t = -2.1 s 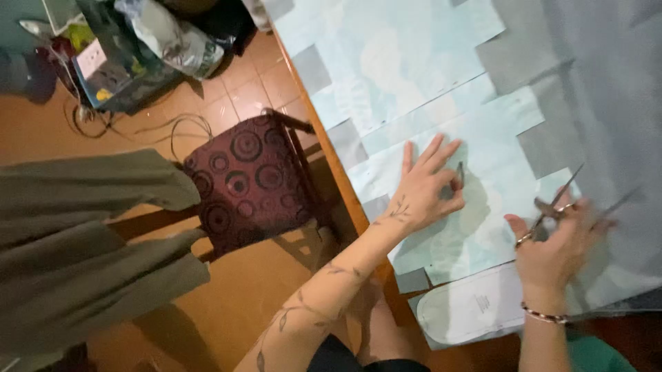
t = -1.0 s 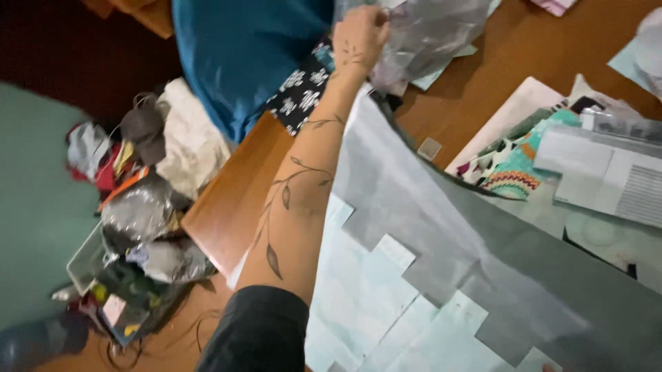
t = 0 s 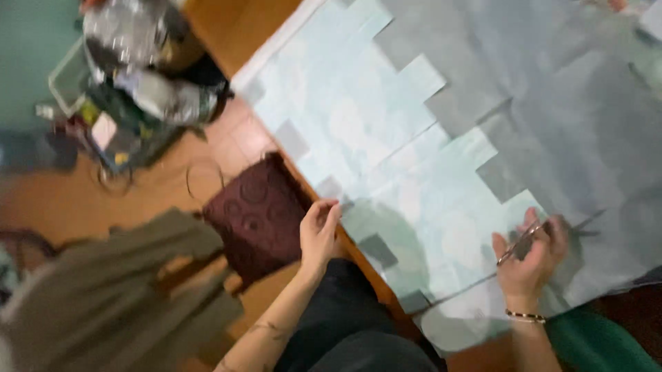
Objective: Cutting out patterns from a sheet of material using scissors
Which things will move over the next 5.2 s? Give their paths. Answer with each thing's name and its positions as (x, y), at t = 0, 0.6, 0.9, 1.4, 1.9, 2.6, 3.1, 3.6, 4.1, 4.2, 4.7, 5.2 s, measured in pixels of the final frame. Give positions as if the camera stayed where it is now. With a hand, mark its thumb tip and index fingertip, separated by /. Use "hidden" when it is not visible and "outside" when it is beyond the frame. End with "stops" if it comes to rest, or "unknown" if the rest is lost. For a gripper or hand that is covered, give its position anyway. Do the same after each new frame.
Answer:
metal scissors: (530, 234) (416, 291) (401, 290) (395, 276) (392, 272) (388, 264) (387, 265) (378, 253) (369, 250) (366, 250) (365, 248) (360, 233)
gray fabric sheet with pinned pale blue patterns: (465, 139) (431, 183) (409, 207) (383, 217) (361, 224) (311, 225) stops
left hand: (339, 203)/(342, 202) (346, 236)/(353, 234) (345, 237)/(347, 242) (346, 246)/(349, 250) (349, 246)/(352, 249) (348, 246)/(352, 251) (347, 248)/(350, 251) (354, 248)/(356, 249) (356, 248)/(357, 249) (356, 249)/(356, 249) (354, 251)/(353, 251) (351, 254)/(350, 253)
right hand: (495, 234)/(528, 212) (413, 320)/(416, 329) (402, 317)/(401, 317) (402, 308)/(406, 306) (396, 301)/(398, 308) (391, 294)/(397, 298) (385, 293)/(391, 301) (372, 286)/(391, 287) (360, 277)/(383, 287) (356, 277)/(380, 287) (357, 277)/(381, 283) (356, 264)/(382, 271)

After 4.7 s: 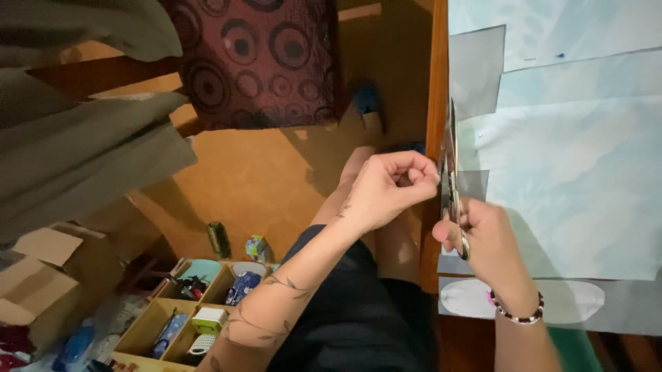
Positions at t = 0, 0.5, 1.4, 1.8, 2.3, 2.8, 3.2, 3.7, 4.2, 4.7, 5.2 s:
metal scissors: (453, 184) (456, 159) (455, 142) (458, 119) (455, 101) (453, 85) (454, 77) outside outside hidden hidden
thin gray fabric strip: (442, 165) (437, 157) (436, 170) (438, 169) (437, 170) (432, 167) (435, 172) (485, 236) outside hidden hidden
left hand: (438, 183)/(434, 181) (429, 184)/(426, 182) (431, 194)/(428, 190) (432, 195)/(430, 190) (431, 195)/(428, 190) (420, 198)/(419, 194) (423, 210)/(424, 206) (470, 270)/(468, 273) outside outside outside
right hand: (424, 222)/(449, 240) (430, 202)/(456, 225) (426, 182)/(449, 211) (430, 166)/(456, 193) (424, 147)/(453, 185) (441, 138)/(447, 159) (432, 117)/(451, 145) (517, 261)/(532, 263) outside unknown

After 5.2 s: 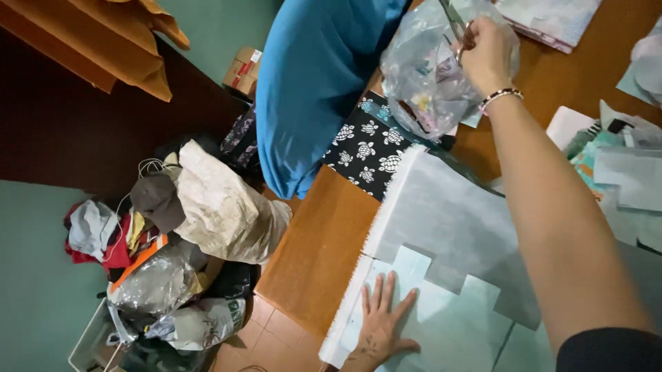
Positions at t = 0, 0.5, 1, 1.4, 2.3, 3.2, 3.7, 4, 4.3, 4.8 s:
metal scissors: (456, 25) (461, 118) (529, 346) (498, 356) outside outside outside outside outside (352, 370)
gray fabric sheet with pinned pale blue patterns: (486, 284) (486, 284) (517, 285) (521, 301) (446, 345) (430, 346) (427, 344) stops
white frayed selvage strip: (345, 308) (345, 308) (350, 284) (347, 288) (350, 288) (349, 302) stops
left hand: (418, 353)/(415, 290) (400, 315)/(398, 293) (332, 329)/(324, 323) (342, 346)/(330, 335) (352, 358)/(345, 347) (350, 359)/(348, 353) stops
right hand: (455, 46)/(467, 48) (439, 128)/(462, 143) (501, 358)/outside outside outside outside outside outside outside outside

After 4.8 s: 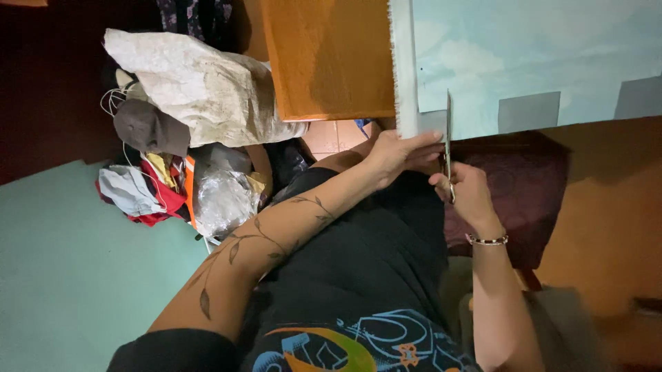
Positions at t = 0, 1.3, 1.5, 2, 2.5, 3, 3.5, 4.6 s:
metal scissors: (449, 147) (425, 175) (424, 170) (422, 171) (423, 159) (423, 154) (421, 145) (421, 129)
gray fabric sheet with pinned pale blue patterns: (538, 60) (525, 57) (520, 57) (517, 60) (515, 63) (512, 64) (510, 64) (511, 57)
white frayed selvage strip: (403, 66) (403, 71) (403, 72) (402, 74) (405, 77) stops
left hand: (442, 135)/(438, 137) (413, 140)/(411, 140) (411, 140)/(409, 141) (413, 142)/(411, 144) (416, 146)/(414, 146) (416, 144)/(414, 143) (412, 147)/(411, 145) (412, 151)/(407, 152)
right hand: (425, 173)/(441, 191) (413, 205)/(416, 209) (403, 200)/(417, 209) (399, 196)/(416, 211) (400, 184)/(417, 197) (398, 179)/(419, 200) (397, 171)/(413, 190) (396, 161)/(419, 183)

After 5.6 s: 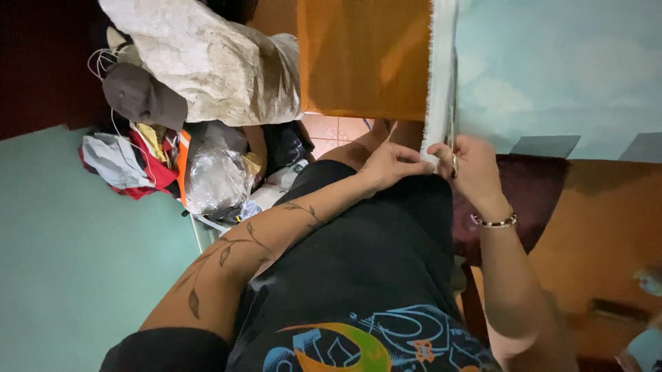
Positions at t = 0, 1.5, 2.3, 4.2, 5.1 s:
metal scissors: (453, 116) (455, 84) (457, 67) outside outside
white frayed selvage strip: (441, 85) (440, 93) (440, 89) outside hidden
left hand: (433, 167)/(427, 165) (434, 182)/(428, 177) (434, 182)/(427, 177) outside unknown
right hand: (425, 140)/(442, 167) (427, 106)/(447, 144) (428, 85)/(447, 127) (582, 3)/(581, 46) (661, 3)/(658, 18)

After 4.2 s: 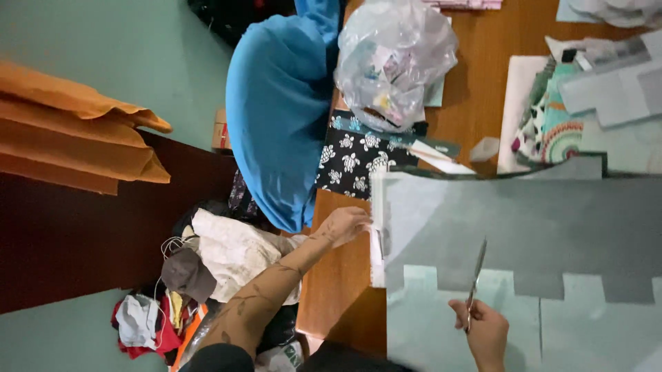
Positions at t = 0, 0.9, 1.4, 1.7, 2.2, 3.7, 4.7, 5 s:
metal scissors: (475, 287) (504, 282) (539, 310) outside outside outside outside outside
left hand: (367, 227)/(367, 228) (403, 45)/(399, 47) (411, 216)/(419, 206) (427, 355)/(441, 330) (413, 304)/(429, 283) (388, 357)/(393, 357) (406, 338)/(419, 326) (407, 353)/(421, 329)
right hand: (453, 302)/(459, 326) (499, 309)/(496, 319) (499, 307)/(495, 334) outside outside outside outside outside

